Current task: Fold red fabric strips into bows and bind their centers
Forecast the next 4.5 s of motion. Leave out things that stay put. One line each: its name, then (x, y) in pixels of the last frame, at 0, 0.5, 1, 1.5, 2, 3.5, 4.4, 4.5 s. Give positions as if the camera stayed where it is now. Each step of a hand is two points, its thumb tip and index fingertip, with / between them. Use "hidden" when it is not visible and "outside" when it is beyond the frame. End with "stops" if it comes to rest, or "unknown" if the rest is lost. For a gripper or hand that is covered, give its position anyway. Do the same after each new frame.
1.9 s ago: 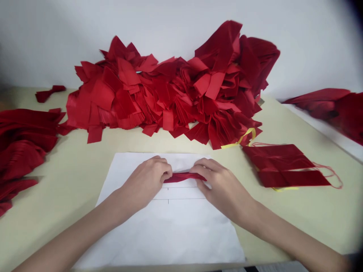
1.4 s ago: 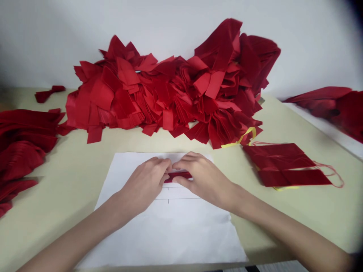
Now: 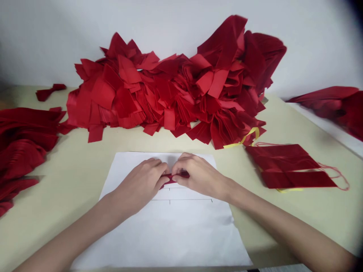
left hand: (164, 175)/(166, 179) (138, 183)/(143, 186) (139, 178)/(152, 175) (166, 174)/(169, 182) (166, 175)/(169, 181) (164, 176)/(169, 183) (168, 177)/(166, 181) (167, 176)/(166, 181)

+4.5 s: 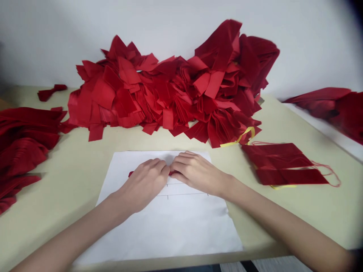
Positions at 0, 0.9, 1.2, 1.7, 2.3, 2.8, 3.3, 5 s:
red fabric bow strip: (171, 174) (172, 191) (171, 192) (170, 184) (167, 173) (174, 184) (174, 195) (155, 161)
left hand: (165, 173)/(165, 178) (163, 193)/(164, 198) (160, 199)/(162, 205) (160, 195)/(162, 206) (168, 170)/(166, 181) (173, 186)/(174, 195) (169, 195)/(169, 202) (156, 153)/(161, 161)
right hand: (172, 172)/(175, 175) (178, 192)/(181, 195) (179, 198)/(180, 199) (179, 190)/(180, 194) (209, 139)/(204, 142) (180, 181)/(179, 183) (192, 162)/(191, 165) (270, 141)/(263, 136)

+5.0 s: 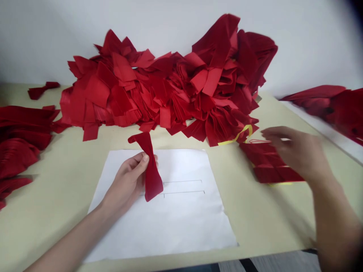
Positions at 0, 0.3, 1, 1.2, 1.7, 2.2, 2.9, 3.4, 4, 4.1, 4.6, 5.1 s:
red fabric bow strip: (151, 161) (154, 162) (157, 166) (157, 165) (157, 166) (158, 176) (143, 158) (152, 194) (166, 194) (161, 191) (147, 179) (149, 170)
thin red thread: hidden hidden (284, 166) (283, 165) (310, 160) (287, 168) (226, 188) (191, 183) (203, 174) (204, 176) (205, 145) (195, 155)
left hand: (152, 153)/(157, 161) (155, 157)/(160, 165) (158, 159)/(162, 167) (158, 159)/(162, 167) (159, 160)/(160, 170) (160, 170)/(164, 180) (143, 155)/(147, 154) (157, 191)/(154, 202) (169, 190)/(169, 203) (165, 185)/(167, 197) (148, 172)/(148, 185) (150, 165)/(150, 174)
right hand: (267, 139)/(260, 135) (282, 153)/(268, 148) (270, 150)/(266, 152) (271, 150)/(271, 151) (298, 144)/(298, 144) unknown

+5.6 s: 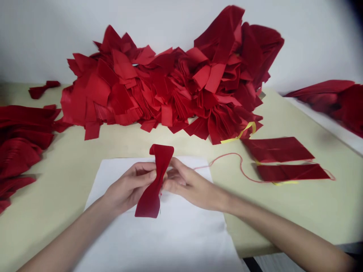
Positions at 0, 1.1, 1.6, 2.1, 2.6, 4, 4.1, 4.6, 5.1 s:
red fabric bow strip: (159, 178) (163, 176) (165, 178) (165, 176) (171, 175) (174, 179) (172, 179) (180, 228) (177, 195)
thin red thread: (212, 163) (220, 159) (215, 165) (203, 185) (216, 162) (222, 160) (224, 159) (218, 164) (215, 166)
left hand: (159, 170)/(159, 182) (163, 171)/(165, 179) (167, 170)/(164, 185) (167, 168)/(167, 179) (170, 170)/(173, 171) (173, 175)/(174, 180) (172, 175)/(176, 177) (184, 225)/(184, 227) (179, 196)/(177, 203)
right hand: (160, 185)/(155, 166) (183, 163)/(176, 150) (171, 183)/(169, 183) (184, 168)/(184, 174) (172, 173)/(172, 178) (178, 175)/(180, 181) (180, 174)/(181, 180) (180, 199)/(179, 202) (187, 198)/(191, 205)

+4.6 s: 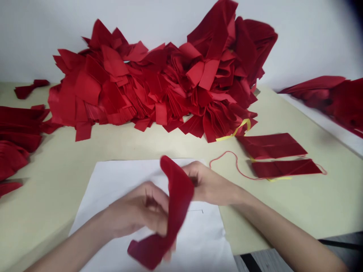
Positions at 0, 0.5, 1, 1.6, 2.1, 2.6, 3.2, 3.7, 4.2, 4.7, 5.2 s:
red fabric bow strip: (172, 230) (171, 195) (183, 262) (162, 200) (167, 193) (177, 246) (172, 225) (161, 184) (147, 166) (154, 185) (172, 197)
thin red thread: (211, 162) (209, 164) (208, 165) (221, 153) (208, 165) (208, 164) (211, 163) (217, 162) (222, 164) (236, 176) (242, 180)
white paper template: (154, 218) (154, 218) (154, 218) (154, 218) (154, 218) (154, 218) (148, 205) stops
left hand: (175, 227)/(176, 229) (173, 196)/(170, 203) (170, 271)/(174, 259) (163, 193)/(165, 198) (168, 197)/(166, 201) (174, 245)/(173, 242) (176, 221)/(173, 222) (162, 183)/(166, 187) (148, 162)/(152, 165) (158, 179)/(157, 187) (177, 191)/(171, 208)
right hand: (173, 199)/(172, 203) (181, 198)/(185, 205) (170, 214)/(170, 218) (180, 189)/(183, 196) (171, 202)/(174, 206) (167, 210)/(168, 215) (168, 203)/(169, 209) (175, 181)/(175, 186) (180, 167)/(165, 158) (195, 172)/(209, 185) (181, 177)/(198, 194)

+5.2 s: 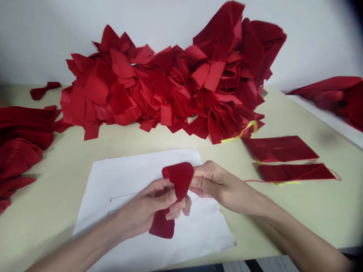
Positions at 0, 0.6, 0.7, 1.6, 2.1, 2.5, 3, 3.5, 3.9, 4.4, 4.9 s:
red fabric bow strip: (178, 197) (163, 171) (164, 171) (166, 178) (162, 170) (166, 172) (169, 176) (176, 202) (184, 244) (167, 213) (171, 180)
thin red thread: (248, 181) (188, 152) (193, 150) (179, 201) (205, 194) (229, 179) (193, 193) (191, 201) (189, 217) (229, 178) (181, 190)
left hand: (182, 191)/(176, 208) (166, 166)/(168, 174) (165, 166)/(168, 174) (167, 170)/(174, 178) (162, 165)/(163, 177) (167, 167)/(170, 173) (170, 170)/(172, 177) (176, 196)/(180, 193) (184, 248)/(182, 217) (185, 200)/(177, 196) (172, 174)/(176, 175)
right hand: (186, 177)/(203, 194) (205, 156)/(187, 157) (197, 155)/(191, 156) (183, 213)/(166, 169) (217, 138)/(213, 125) (171, 182)/(172, 176) (178, 175)/(178, 181) (176, 190)/(178, 189) (175, 212)/(184, 217) (183, 190)/(179, 199) (183, 176)/(179, 181)

